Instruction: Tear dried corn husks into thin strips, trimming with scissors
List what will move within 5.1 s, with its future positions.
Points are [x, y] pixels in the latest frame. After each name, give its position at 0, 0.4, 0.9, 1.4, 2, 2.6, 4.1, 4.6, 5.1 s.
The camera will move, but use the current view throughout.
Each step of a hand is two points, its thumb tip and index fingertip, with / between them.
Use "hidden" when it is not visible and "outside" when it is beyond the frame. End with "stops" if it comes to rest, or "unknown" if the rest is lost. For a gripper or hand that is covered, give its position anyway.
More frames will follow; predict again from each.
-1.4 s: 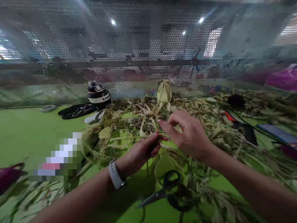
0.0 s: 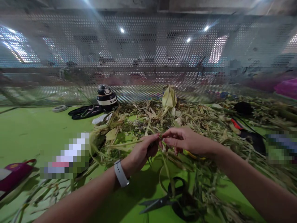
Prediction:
bunch of pale corn husk strips: [160, 140] [164, 148] [164, 133] [163, 133] [162, 133] [165, 136] [169, 144] [162, 138] [165, 144]
left hand: [158, 135]/[160, 146] [162, 144]/[156, 160] [161, 138]/[157, 127] [166, 140]/[166, 137] [162, 135]/[161, 134] [167, 144]/[167, 144] [170, 144]/[168, 152] [162, 137]/[161, 142] [168, 142]/[163, 149]
right hand: [165, 142]/[162, 144] [168, 150]/[166, 152] [170, 124]/[169, 130] [166, 127]/[167, 134] [166, 129]/[170, 138] [165, 130]/[166, 133] [166, 133]/[166, 137] [165, 133]/[170, 138] [164, 143]/[172, 150]

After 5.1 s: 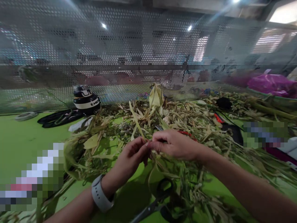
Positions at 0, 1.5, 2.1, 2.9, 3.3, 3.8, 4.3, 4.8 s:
bunch of pale corn husk strips: [150, 147] [149, 147] [152, 145] [151, 146] [153, 146] [156, 153] [156, 158] [156, 148]
left hand: [153, 145]/[149, 153] [150, 141]/[148, 140] [153, 144]/[153, 144] [152, 144]/[151, 143] [155, 147]/[154, 144] [164, 162]/[162, 165] [166, 165]/[164, 172] [157, 149]/[155, 140]
right hand: [149, 147]/[158, 152] [152, 155]/[161, 159] [155, 145]/[151, 146] [153, 146]/[152, 149] [159, 143]/[162, 142] [152, 144]/[155, 148] [151, 144]/[153, 150] [162, 145]/[155, 133]

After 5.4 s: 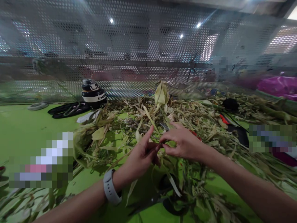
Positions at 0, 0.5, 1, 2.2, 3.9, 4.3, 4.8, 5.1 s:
bunch of pale corn husk strips: [161, 143] [159, 142] [152, 135] [158, 136] [157, 138] [156, 138] [151, 132] [148, 131]
left hand: [162, 148]/[153, 126] [157, 141]/[159, 138] [152, 135]/[152, 132] [156, 140]/[156, 134] [159, 144]/[158, 142] [158, 144]/[155, 140] [150, 137]/[149, 133] [148, 133]/[148, 128]
right hand: [165, 146]/[162, 147] [165, 143]/[159, 137] [182, 116]/[179, 116] [162, 133]/[162, 136] [162, 135]/[160, 140] [158, 135]/[159, 136] [185, 109]/[188, 112] [168, 125]/[167, 132]

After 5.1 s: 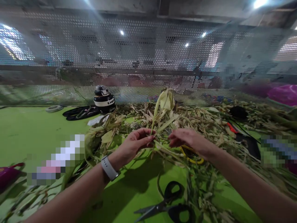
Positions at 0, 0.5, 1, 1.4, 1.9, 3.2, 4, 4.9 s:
bunch of pale corn husk strips: [154, 136] [154, 138] [160, 142] [164, 143] [154, 136] [161, 143] [167, 150] [176, 169]
left hand: [154, 138]/[154, 134] [155, 139]/[154, 133] [161, 144]/[161, 145] [164, 145]/[165, 144] [154, 136]/[149, 135] [161, 146]/[157, 143] [167, 155]/[166, 155] [176, 172]/[170, 182]
right hand: [174, 131]/[173, 139] [167, 148]/[167, 151] [167, 149]/[166, 147] [169, 137]/[168, 138] [173, 141]/[166, 134] [164, 142]/[167, 142] [170, 139]/[169, 145] [169, 135]/[170, 141]

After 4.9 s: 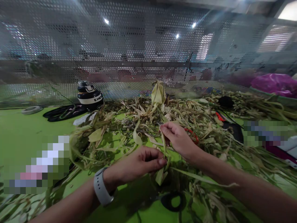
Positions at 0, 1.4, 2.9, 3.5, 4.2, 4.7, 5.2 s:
bunch of pale corn husk strips: [167, 160] [167, 155] [151, 133] [151, 133] [147, 132] [159, 149] [163, 156]
left hand: [167, 162]/[162, 173] [168, 160]/[169, 167] [152, 136]/[149, 133] [150, 134]/[147, 133] [149, 132]/[151, 131] [165, 154]/[167, 161] [169, 160]/[168, 170]
right hand: [159, 127]/[161, 133] [156, 129]/[158, 139] [157, 133]/[157, 134] [158, 132]/[161, 133] [147, 156]/[151, 159] [156, 140]/[152, 137] [153, 135]/[151, 141]

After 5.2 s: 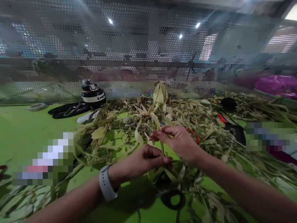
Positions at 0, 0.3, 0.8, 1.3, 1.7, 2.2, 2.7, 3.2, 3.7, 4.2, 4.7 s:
bunch of pale corn husk strips: [164, 155] [157, 140] [154, 135] [153, 135] [153, 135] [158, 146] [161, 150] [158, 141] [156, 139] [151, 132] [153, 134]
left hand: [170, 159]/[169, 168] [158, 138]/[160, 147] [155, 133]/[157, 142] [154, 133]/[154, 136] [155, 137]/[156, 138] [161, 146]/[161, 156] [168, 156]/[168, 162] [160, 140]/[165, 145] [157, 137]/[162, 142] [149, 130]/[153, 130] [153, 134]/[157, 131]
right hand: [155, 134]/[152, 140] [161, 139]/[164, 146] [161, 124]/[162, 136] [159, 135]/[163, 139] [162, 134]/[163, 135] [159, 129]/[158, 136] [153, 139]/[153, 142] [160, 128]/[165, 137] [168, 118]/[170, 136] [158, 133]/[163, 142] [155, 135]/[155, 142]

